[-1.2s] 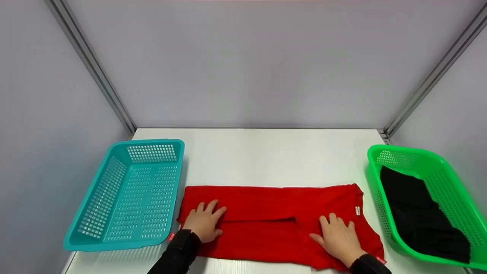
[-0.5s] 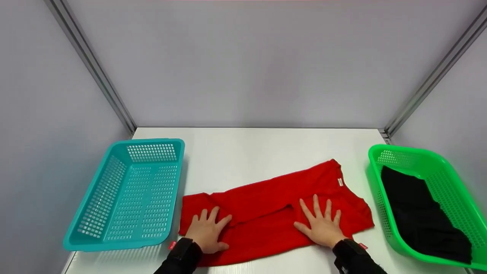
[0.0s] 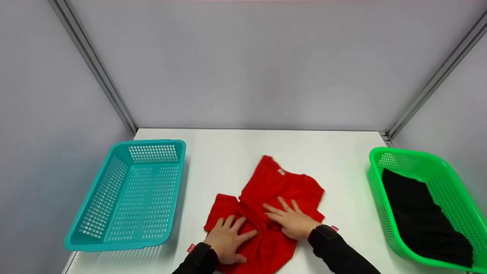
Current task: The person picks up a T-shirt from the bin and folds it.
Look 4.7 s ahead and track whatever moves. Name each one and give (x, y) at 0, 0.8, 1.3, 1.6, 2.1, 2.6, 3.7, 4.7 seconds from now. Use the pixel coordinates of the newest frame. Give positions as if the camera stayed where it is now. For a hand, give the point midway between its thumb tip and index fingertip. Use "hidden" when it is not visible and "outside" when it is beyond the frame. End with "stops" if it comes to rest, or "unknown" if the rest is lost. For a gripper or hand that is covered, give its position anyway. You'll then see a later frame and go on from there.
red T-shirt: (265, 211) (266, 192) (267, 183) (276, 181) (276, 185) (277, 189) (279, 197) (278, 186)
left hand: (251, 247) (269, 232) (257, 217) (253, 222) (256, 226) (250, 243) (253, 251) (250, 175)
right hand: (275, 220) (272, 207) (276, 218) (294, 210) (270, 233) (302, 238) (324, 245) (306, 182)

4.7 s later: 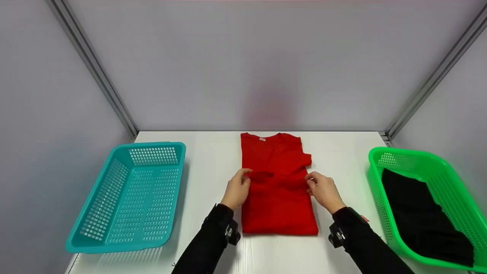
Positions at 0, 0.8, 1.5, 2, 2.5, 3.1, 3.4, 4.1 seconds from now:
red T-shirt: (277, 186) (275, 187) (274, 177) (275, 209) (274, 231) (273, 231) (274, 232) (268, 219)
left hand: (249, 176) (247, 234) (240, 202) (235, 209) (238, 198) (240, 201) (235, 204) (232, 206)
right hand: (306, 182) (306, 233) (320, 204) (320, 216) (308, 202) (301, 204) (304, 203) (301, 213)

